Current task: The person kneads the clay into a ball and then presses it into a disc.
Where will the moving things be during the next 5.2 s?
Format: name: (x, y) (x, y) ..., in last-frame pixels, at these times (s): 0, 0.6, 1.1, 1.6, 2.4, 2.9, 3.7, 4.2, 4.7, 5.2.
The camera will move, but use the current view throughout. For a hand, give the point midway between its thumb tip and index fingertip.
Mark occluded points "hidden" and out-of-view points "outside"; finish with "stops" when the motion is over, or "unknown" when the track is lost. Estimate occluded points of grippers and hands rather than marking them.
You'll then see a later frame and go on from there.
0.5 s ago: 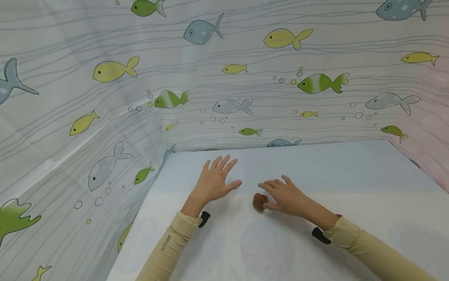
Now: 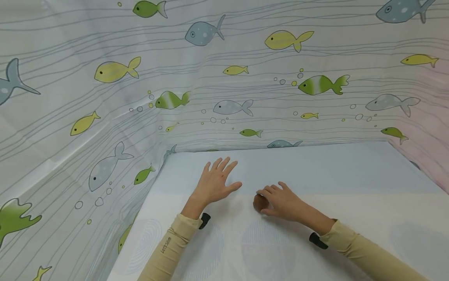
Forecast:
brown clay lump: (260, 203) (261, 203) (265, 198) (268, 186) (263, 179) (259, 178) (259, 175) (259, 172) (260, 171) (269, 179)
right hand: (256, 204) (257, 204) (262, 200) (265, 189) (261, 180) (255, 181) (248, 177) (251, 168) (253, 164) (264, 152)

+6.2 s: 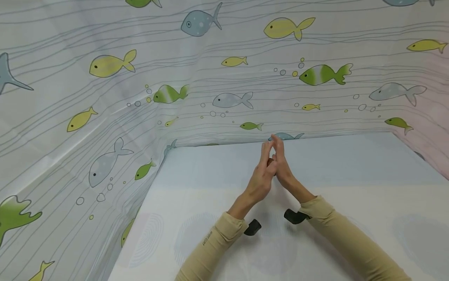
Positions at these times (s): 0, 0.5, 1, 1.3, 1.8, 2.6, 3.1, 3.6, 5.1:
brown clay lump: (272, 164) (265, 166) (258, 168) (255, 168) (254, 168) (267, 163) (272, 164) (267, 165) (266, 169)
left hand: (271, 150) (271, 140) (256, 126) (251, 128) (249, 135) (259, 146) (265, 143) (260, 130) (256, 152)
right hand: (268, 141) (268, 141) (259, 152) (259, 157) (255, 166) (272, 128) (277, 134) (262, 149) (271, 138)

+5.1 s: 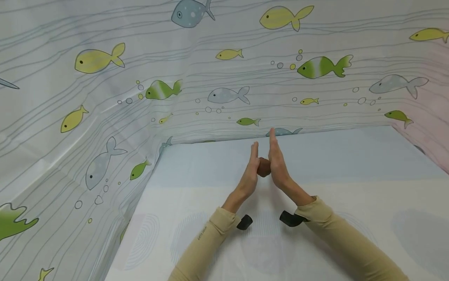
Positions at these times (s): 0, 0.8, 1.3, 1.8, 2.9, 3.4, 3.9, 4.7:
brown clay lump: (263, 167) (269, 171) (264, 170) (258, 169) (271, 166) (272, 167) (267, 168) (258, 168)
left hand: (253, 149) (264, 146) (260, 130) (253, 133) (266, 148) (268, 145) (263, 131) (250, 134)
right hand: (269, 135) (268, 141) (254, 164) (261, 152) (275, 133) (272, 138) (256, 161) (260, 154)

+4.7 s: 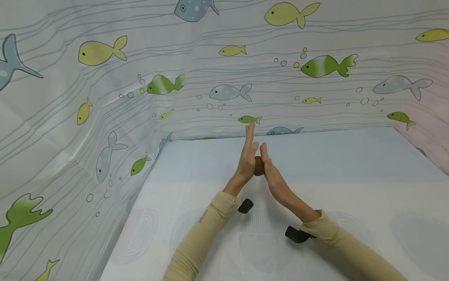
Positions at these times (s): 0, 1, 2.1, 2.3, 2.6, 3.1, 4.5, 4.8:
brown clay lump: (259, 165) (271, 168) (256, 170) (256, 168) (259, 169) (267, 168) (255, 169) (257, 170)
left hand: (252, 132) (264, 152) (248, 135) (249, 138) (252, 144) (259, 150) (248, 136) (250, 142)
right hand: (261, 151) (276, 136) (259, 155) (260, 151) (263, 145) (270, 138) (257, 153) (260, 148)

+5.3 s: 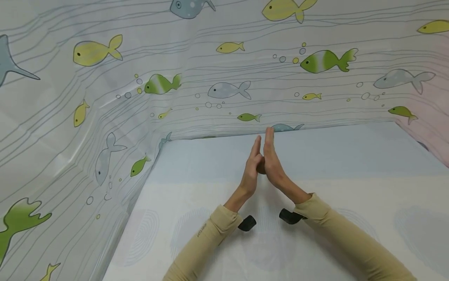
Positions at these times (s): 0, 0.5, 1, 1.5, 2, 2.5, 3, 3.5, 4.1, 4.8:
left hand: (256, 145) (254, 143) (252, 138) (250, 134) (248, 136) (253, 143) (258, 146) (252, 137) (247, 127) (254, 139)
right hand: (264, 134) (264, 137) (260, 145) (259, 153) (260, 152) (261, 142) (265, 139) (259, 146) (254, 153) (263, 141)

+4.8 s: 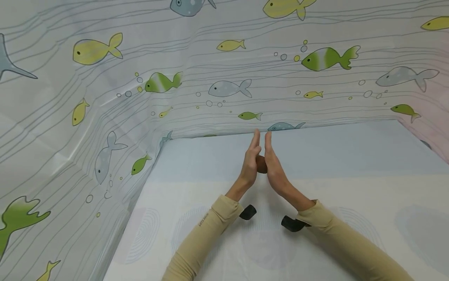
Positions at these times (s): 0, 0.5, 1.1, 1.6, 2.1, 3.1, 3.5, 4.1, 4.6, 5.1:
brown clay lump: (261, 164) (267, 164) (266, 163) (261, 162) (261, 165) (270, 165) (264, 165) (262, 163) (269, 164) (270, 164)
left hand: (255, 138) (262, 143) (260, 131) (255, 129) (254, 138) (264, 143) (256, 132) (252, 136) (260, 146) (263, 145)
right hand: (264, 139) (272, 132) (259, 151) (261, 144) (262, 142) (268, 135) (257, 151) (266, 141) (273, 131) (271, 135)

